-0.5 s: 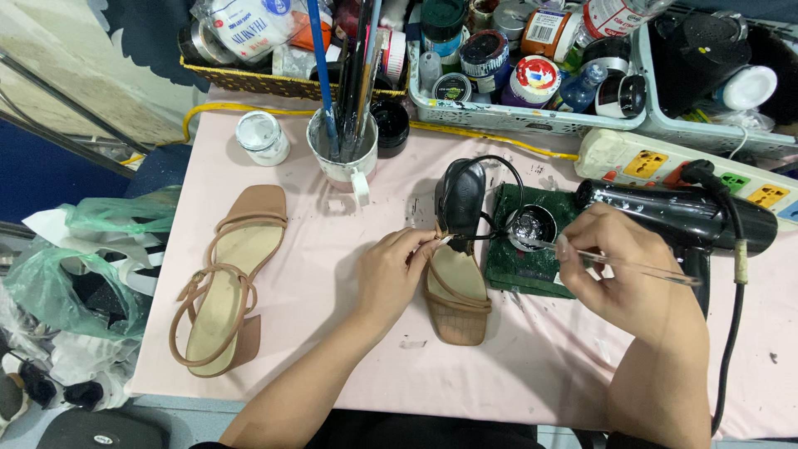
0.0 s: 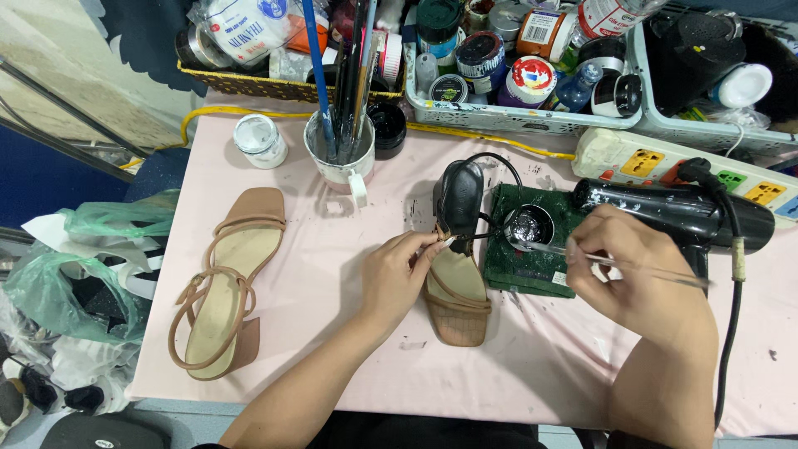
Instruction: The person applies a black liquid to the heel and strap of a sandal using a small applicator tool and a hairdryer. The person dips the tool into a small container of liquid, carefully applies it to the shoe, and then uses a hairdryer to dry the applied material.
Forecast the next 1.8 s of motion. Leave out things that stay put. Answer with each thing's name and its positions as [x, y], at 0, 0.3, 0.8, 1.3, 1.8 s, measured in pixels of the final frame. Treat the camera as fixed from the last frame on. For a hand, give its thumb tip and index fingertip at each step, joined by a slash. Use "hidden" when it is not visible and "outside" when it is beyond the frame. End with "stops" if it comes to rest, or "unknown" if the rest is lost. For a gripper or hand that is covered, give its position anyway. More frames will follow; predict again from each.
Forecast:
thin clear-handled applicator brush: [617, 264] [621, 270] [633, 231] [609, 260] [670, 309]
right hand: [561, 255]/[586, 249] [561, 260]/[584, 250] [609, 229]/[623, 227] [586, 249]/[603, 253] [630, 276]/[646, 282]

